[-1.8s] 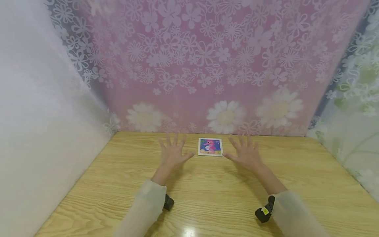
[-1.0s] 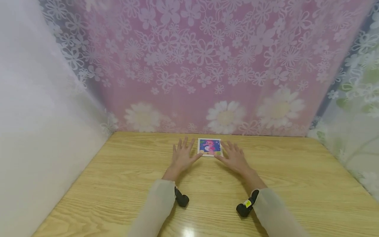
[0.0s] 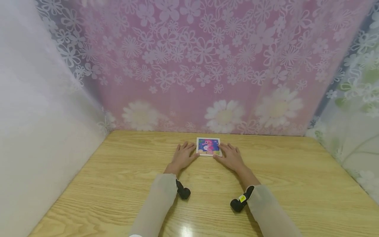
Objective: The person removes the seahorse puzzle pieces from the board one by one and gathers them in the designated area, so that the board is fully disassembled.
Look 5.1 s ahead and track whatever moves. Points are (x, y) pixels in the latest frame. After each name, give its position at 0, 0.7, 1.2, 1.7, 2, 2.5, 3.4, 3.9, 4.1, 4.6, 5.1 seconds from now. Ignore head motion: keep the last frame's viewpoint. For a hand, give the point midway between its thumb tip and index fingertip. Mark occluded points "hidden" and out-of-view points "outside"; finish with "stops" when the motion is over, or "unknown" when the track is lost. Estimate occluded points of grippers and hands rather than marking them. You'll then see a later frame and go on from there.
seahorse puzzle board: (209, 147) (209, 151) (209, 153) (208, 156) (209, 157) (209, 160) (209, 165) (208, 167) (209, 169) (208, 171) (209, 173)
blue and green corner puzzle piece: (201, 141) (201, 145) (201, 147) (201, 149) (201, 151) (201, 154) (200, 158) (200, 161) (200, 161) (200, 164) (200, 166)
pink seahorse head puzzle piece: (208, 142) (208, 145) (209, 148) (208, 150) (208, 151) (208, 154) (208, 159) (208, 161) (208, 162) (208, 165) (209, 167)
left hand: (202, 149) (202, 153) (203, 156) (203, 159) (203, 160) unknown
right hand: (220, 150) (221, 153) (221, 156) (220, 159) (221, 160) (221, 164) (221, 169) (221, 172) (221, 173) (222, 176) (222, 179)

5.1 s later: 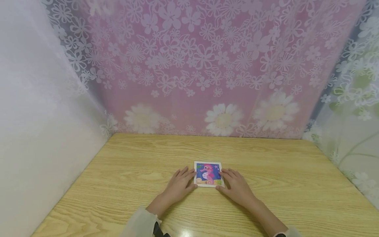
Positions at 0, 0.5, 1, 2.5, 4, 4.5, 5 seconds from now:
seahorse puzzle board: (208, 174) (209, 176) (209, 179) (209, 186) (210, 191) stops
blue and green corner puzzle piece: (200, 167) (200, 169) (200, 170) (200, 177) (200, 182) stops
pink seahorse head puzzle piece: (208, 167) (208, 169) (209, 172) (209, 178) (210, 182) (210, 182) hidden
right hand: (221, 179) (222, 182) (222, 184) (225, 192) (226, 196) (217, 185) (203, 175)

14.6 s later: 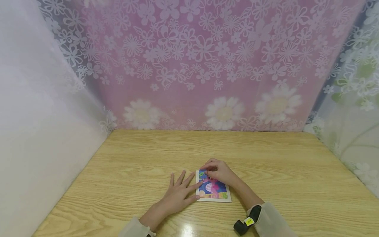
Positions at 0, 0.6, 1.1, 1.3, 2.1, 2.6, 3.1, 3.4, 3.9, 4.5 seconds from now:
blue and green corner puzzle piece: (203, 174) (204, 170) (209, 169) (214, 168) (233, 171) (240, 173) (242, 175) stops
right hand: (207, 170) (207, 167) (212, 165) (218, 165) (237, 166) (243, 167) (245, 170) stops

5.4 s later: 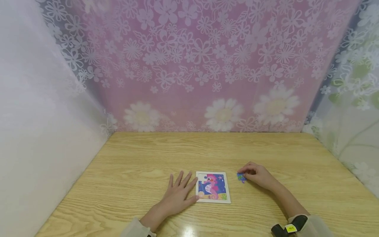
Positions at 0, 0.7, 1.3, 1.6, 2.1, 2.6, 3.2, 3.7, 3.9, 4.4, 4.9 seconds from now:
right hand: (244, 172) (244, 173) (245, 171) (243, 168) (230, 167) (215, 170) (210, 174) (211, 177) (211, 177) (211, 177) (216, 175)

